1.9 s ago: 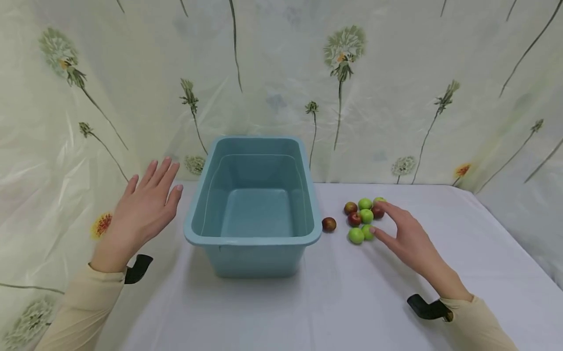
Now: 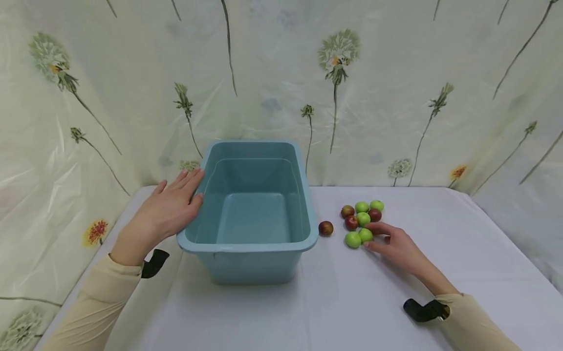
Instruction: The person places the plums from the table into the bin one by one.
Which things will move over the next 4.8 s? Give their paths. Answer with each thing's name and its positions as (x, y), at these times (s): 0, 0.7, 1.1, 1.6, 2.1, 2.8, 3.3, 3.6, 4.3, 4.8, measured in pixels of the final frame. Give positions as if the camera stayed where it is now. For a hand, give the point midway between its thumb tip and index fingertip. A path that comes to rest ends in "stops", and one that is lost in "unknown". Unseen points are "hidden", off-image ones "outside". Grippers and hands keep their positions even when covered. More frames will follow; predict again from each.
green plum: (366, 236) (367, 235) (369, 228) (363, 216) (358, 208) (352, 187) (346, 175) (335, 167) (308, 156) (286, 155)
right hand: (372, 233) (374, 232) (376, 226) (370, 214) (365, 206) (363, 187) (356, 176) (346, 168) (321, 158) (298, 157)

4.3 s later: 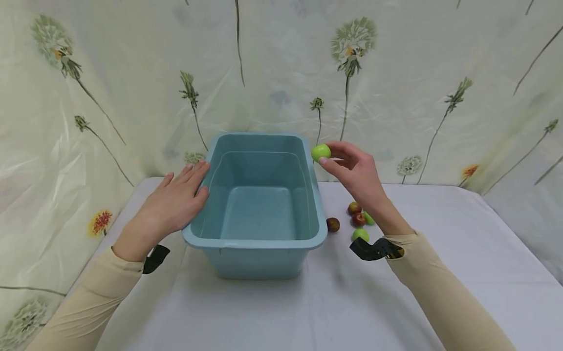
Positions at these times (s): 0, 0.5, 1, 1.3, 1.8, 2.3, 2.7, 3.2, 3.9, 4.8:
green plum: (321, 153) (298, 151) (279, 158) (273, 165) (232, 207) stops
right hand: (331, 154) (308, 153) (289, 161) (283, 168) (283, 169) (295, 162) (310, 161) (328, 172) (338, 192) (343, 219)

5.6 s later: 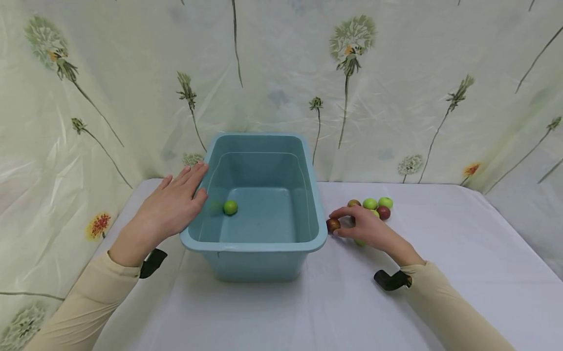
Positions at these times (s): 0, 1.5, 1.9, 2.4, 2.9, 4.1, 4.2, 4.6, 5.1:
dark red plum: (333, 225) (342, 199) (346, 185) (345, 173) (336, 158) (284, 153) (278, 156) (270, 169) (269, 222)
right hand: (341, 223) (350, 198) (356, 185) (356, 172) (348, 158) (297, 154) (292, 157) (281, 170) (281, 174)

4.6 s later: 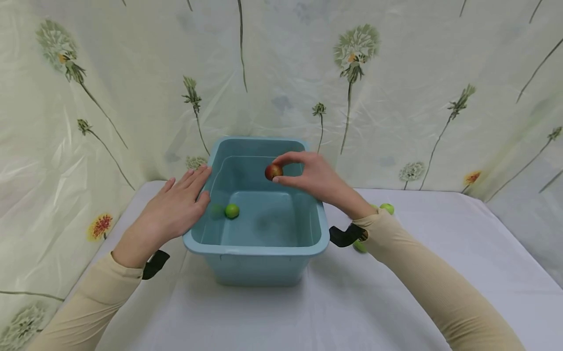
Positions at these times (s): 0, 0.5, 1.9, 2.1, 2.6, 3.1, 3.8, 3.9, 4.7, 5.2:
dark red plum: (274, 173) (271, 225) hidden hidden hidden hidden hidden hidden hidden hidden
right hand: (284, 174) (284, 178) (334, 175) (340, 181) (357, 199) (365, 214) (369, 231) (370, 233) (370, 241) (371, 235)

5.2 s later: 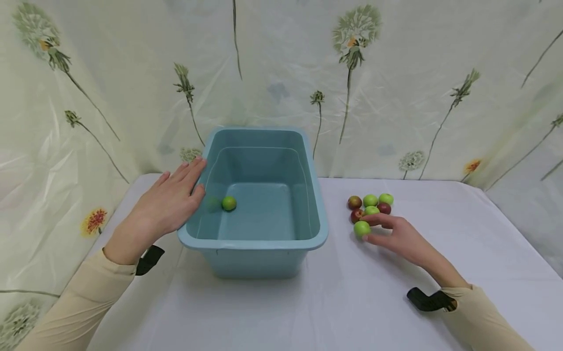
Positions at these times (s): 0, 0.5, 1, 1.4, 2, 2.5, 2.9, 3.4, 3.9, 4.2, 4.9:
green plum: (362, 229) (358, 220) (351, 206) (352, 194) (345, 181) (337, 171) (328, 162) (312, 155) (287, 150) (273, 156) (263, 169)
right hand: (370, 227) (366, 218) (360, 204) (361, 192) (355, 181) (348, 169) (340, 160) (326, 154) (302, 150) (288, 156) (276, 170)

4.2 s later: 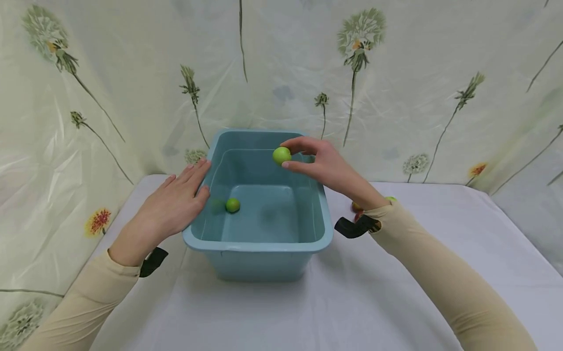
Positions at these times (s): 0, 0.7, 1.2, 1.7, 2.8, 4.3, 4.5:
green plum: (281, 155) (270, 169) (266, 207) stops
right hand: (293, 157) (280, 172) (281, 170) (294, 162) (351, 161) (397, 183) (398, 187)

